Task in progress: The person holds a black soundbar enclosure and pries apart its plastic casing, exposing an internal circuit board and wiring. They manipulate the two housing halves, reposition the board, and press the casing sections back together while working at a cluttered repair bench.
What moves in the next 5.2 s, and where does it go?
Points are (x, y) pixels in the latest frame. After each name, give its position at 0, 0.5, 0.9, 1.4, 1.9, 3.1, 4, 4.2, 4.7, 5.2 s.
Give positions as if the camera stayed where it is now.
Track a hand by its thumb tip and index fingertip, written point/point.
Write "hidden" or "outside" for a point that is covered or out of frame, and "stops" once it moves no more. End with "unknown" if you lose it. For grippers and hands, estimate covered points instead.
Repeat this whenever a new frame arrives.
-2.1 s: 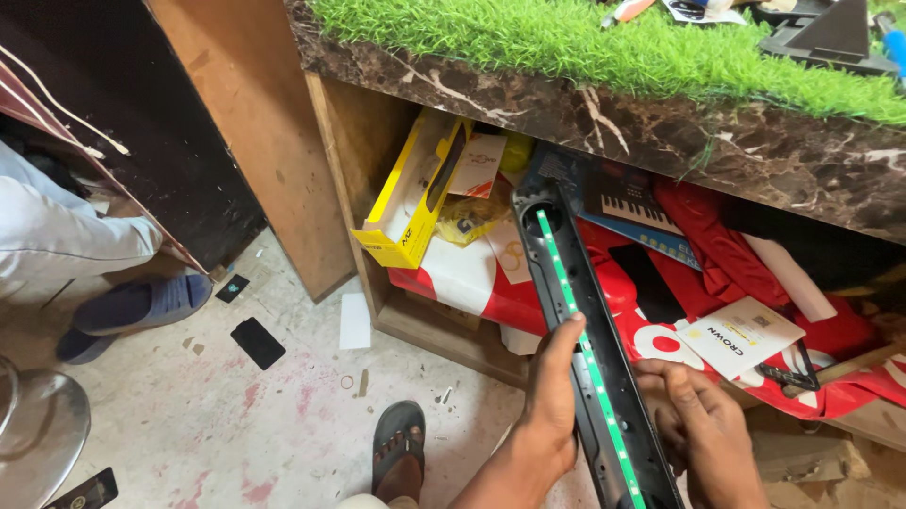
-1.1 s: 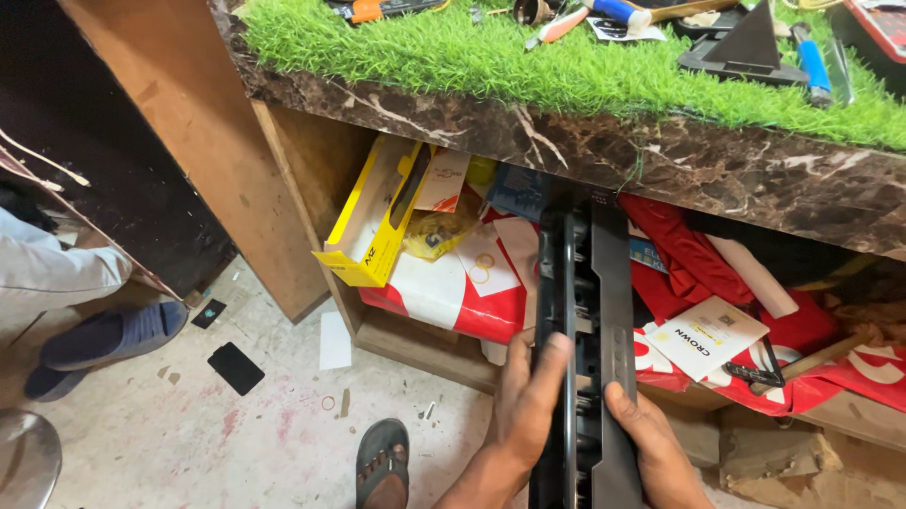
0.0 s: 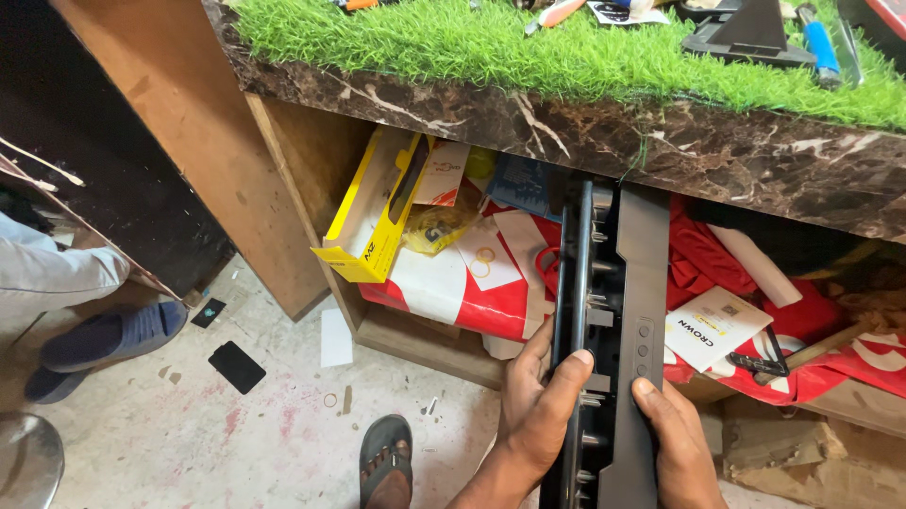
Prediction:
black soundbar enclosure: (609, 353) (610, 313) (599, 286) (599, 287) (570, 350) (492, 343) (489, 336) (481, 331) (483, 335) (491, 322)
left hand: (583, 354)/(597, 321) (583, 308)/(597, 281) (575, 280)/(589, 257) (577, 280)/(572, 236) (543, 359)/(528, 294) (448, 349)/(454, 296) (445, 342)/(467, 304) (438, 335)/(461, 303) (439, 339)/(467, 308) (451, 327)/(480, 313)
right hand: (645, 384)/(610, 366) (643, 346)/(611, 333) (631, 322)/(604, 311) (631, 321)/(603, 313) (610, 382)/(581, 368) (535, 372)/(514, 365) (529, 369)/(514, 352) (518, 364)/(505, 347) (520, 368)/(508, 351) (522, 356)/(511, 342)

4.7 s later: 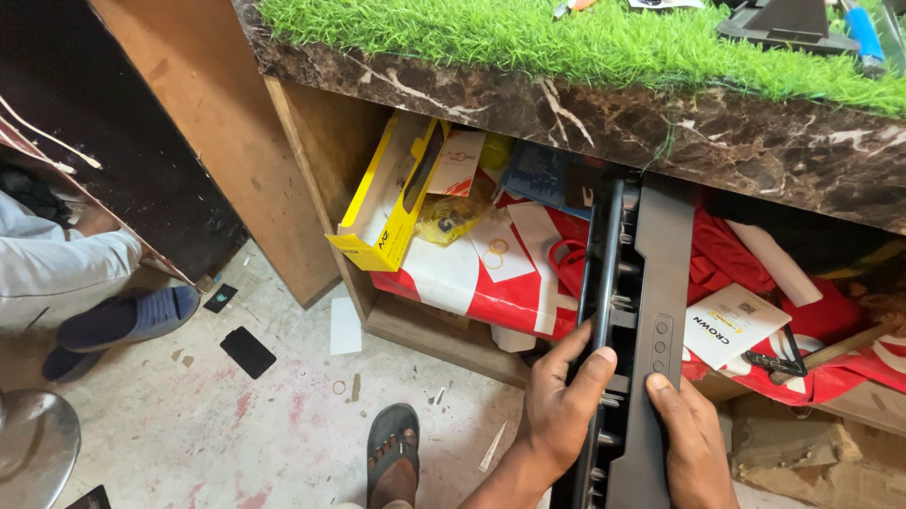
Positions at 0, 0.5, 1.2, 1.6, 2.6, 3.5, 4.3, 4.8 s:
black soundbar enclosure: (627, 346) (633, 333) (665, 311) (629, 296) (617, 295) (614, 318) stops
left hand: (610, 352)/(625, 319) (613, 340)/(635, 324) (659, 324)/(654, 299) (616, 301)/(621, 274) (604, 298)/(611, 272) (601, 326)/(613, 306) (582, 327)/(599, 319) (586, 328)/(602, 323)
right hand: (659, 382)/(633, 361) (660, 369)/(636, 353) (692, 346)/(664, 323) (666, 327)/(634, 308) (649, 327)/(621, 311) (646, 349)/(624, 329) (641, 352)/(614, 332) (641, 352)/(615, 332)

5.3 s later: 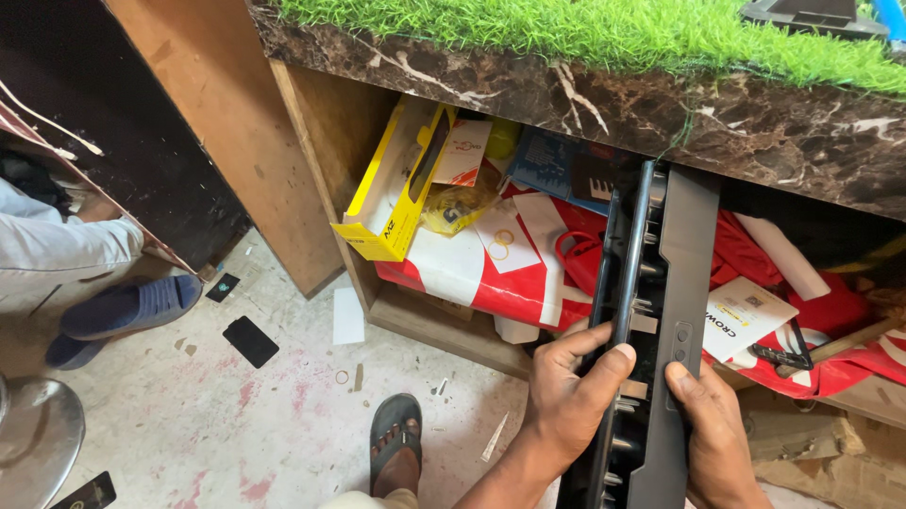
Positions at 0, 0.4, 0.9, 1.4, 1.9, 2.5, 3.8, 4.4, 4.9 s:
black soundbar enclosure: (647, 339) (649, 340) (648, 343) (662, 350) (659, 347) (656, 341) (686, 354) (686, 370) (692, 372)
small silver-capped screwdriver: hidden hidden hidden hidden hidden hidden (759, 400) (767, 418) (774, 423)
left hand: (626, 351)/(643, 340) (629, 353)/(643, 342) (628, 356)/(644, 348) (646, 368)/(655, 353) (649, 363)/(662, 348) (647, 350)/(658, 343) (746, 356)/(701, 329) (766, 396)/(715, 352) (772, 391)/(720, 351)
right hand: (679, 370)/(648, 347) (683, 373)/(650, 349) (682, 374)/(650, 349) (690, 378)/(661, 356) (687, 376)/(659, 360) (676, 375)/(653, 358) (721, 389)/(693, 349) (708, 442)/(692, 385) (714, 440)/(691, 370)

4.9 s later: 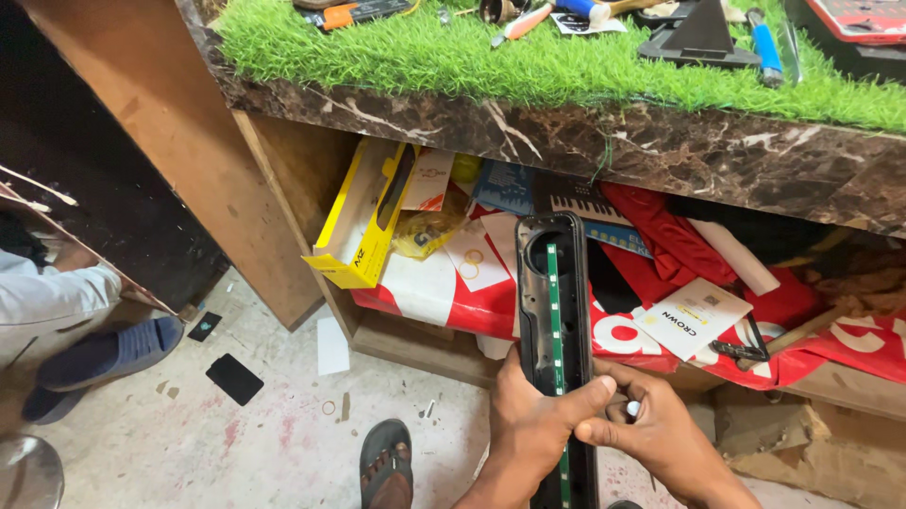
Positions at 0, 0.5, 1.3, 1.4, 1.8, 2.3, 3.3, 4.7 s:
black soundbar enclosure: (559, 370) (541, 381) (509, 341) (509, 343) (521, 344) (543, 349) (556, 352) (599, 372)
left hand: (603, 380)/(574, 350) (557, 342)/(541, 332) (518, 307)/(509, 299) (513, 307)/(509, 299) (511, 305)/(530, 310) (521, 317)/(553, 331) (536, 315)/(559, 339) (551, 322)/(599, 342)
right hand: (581, 429)/(574, 369) (578, 472)/(588, 414) (539, 428)/(559, 385) (540, 431)/(559, 383) (550, 443)/(574, 383) (561, 425)/(595, 374) (567, 397)/(591, 362) (625, 362)/(587, 383)

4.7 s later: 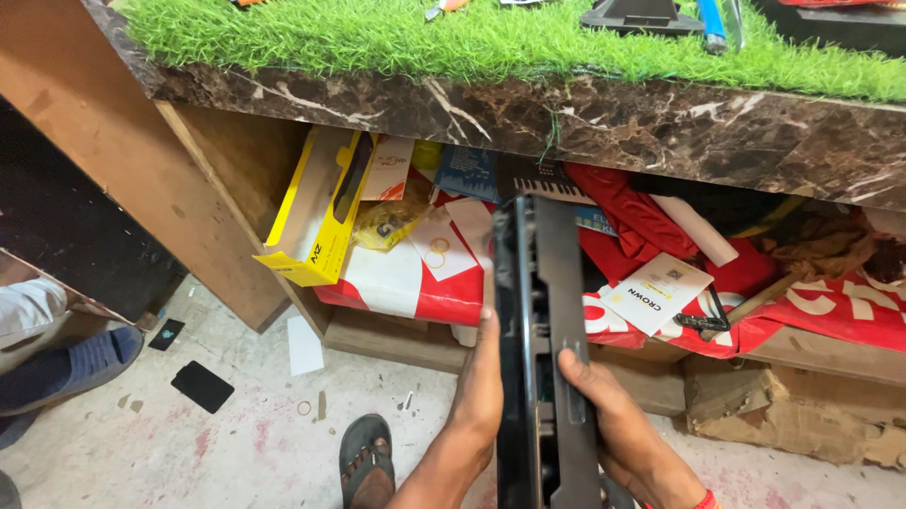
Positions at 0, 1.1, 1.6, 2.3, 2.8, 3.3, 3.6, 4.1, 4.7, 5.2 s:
black soundbar enclosure: (542, 361) (529, 354) (521, 351) (515, 347) (521, 349) (520, 349) (564, 355) (563, 339) (583, 332) (529, 336)
left hand: (487, 311)/(543, 328) (516, 346)/(510, 344) (503, 346)/(498, 367) (497, 342)/(491, 356) (502, 346)/(490, 333) (460, 325)/(507, 342) (530, 372)/(542, 386) (560, 391)/(526, 364) (552, 351)/(547, 344) (504, 339)/(505, 328)
right hand: (568, 348)/(532, 372) (560, 344)/(524, 354) (543, 348)/(517, 351) (518, 355)/(510, 363) (523, 358)/(515, 362) (547, 346)/(516, 359) (605, 319)/(565, 318) (598, 324)/(574, 345) (604, 331)/(581, 344) (561, 342)/(529, 346)

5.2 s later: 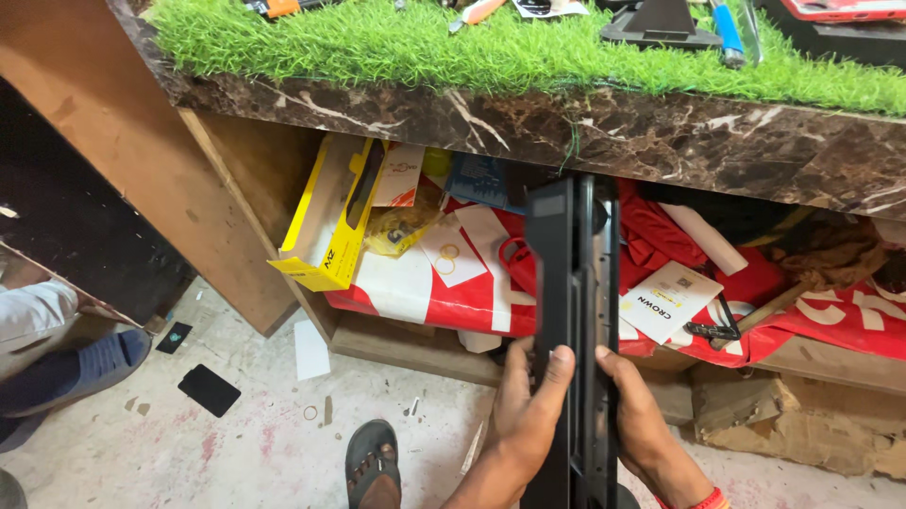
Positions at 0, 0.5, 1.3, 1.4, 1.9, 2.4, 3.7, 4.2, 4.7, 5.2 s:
black soundbar enclosure: (576, 346) (529, 374) (494, 373) (487, 373) (488, 397) (488, 387) (555, 376) (565, 373) (523, 378) (476, 353)
small silver-capped screwdriver: hidden hidden hidden hidden (558, 414) (559, 410) (616, 398) (623, 397) (655, 416) (660, 428)
left hand: (560, 351)/(553, 339) (543, 341)/(517, 308) (416, 330)/(459, 301) (414, 328)/(454, 299) (392, 330)/(434, 308) (485, 352)/(441, 289) (563, 359)/(559, 350) (586, 360)/(580, 361) (471, 318)/(506, 325) (388, 329)/(416, 292)
right hand: (605, 353)/(571, 356) (547, 385)/(538, 373) (501, 426)/(537, 349) (494, 432)/(533, 349) (500, 465)/(516, 370) (499, 450)/(524, 367) (563, 394)/(577, 374) (578, 382)/(587, 379) (610, 412)/(611, 403) (610, 485)/(602, 375)

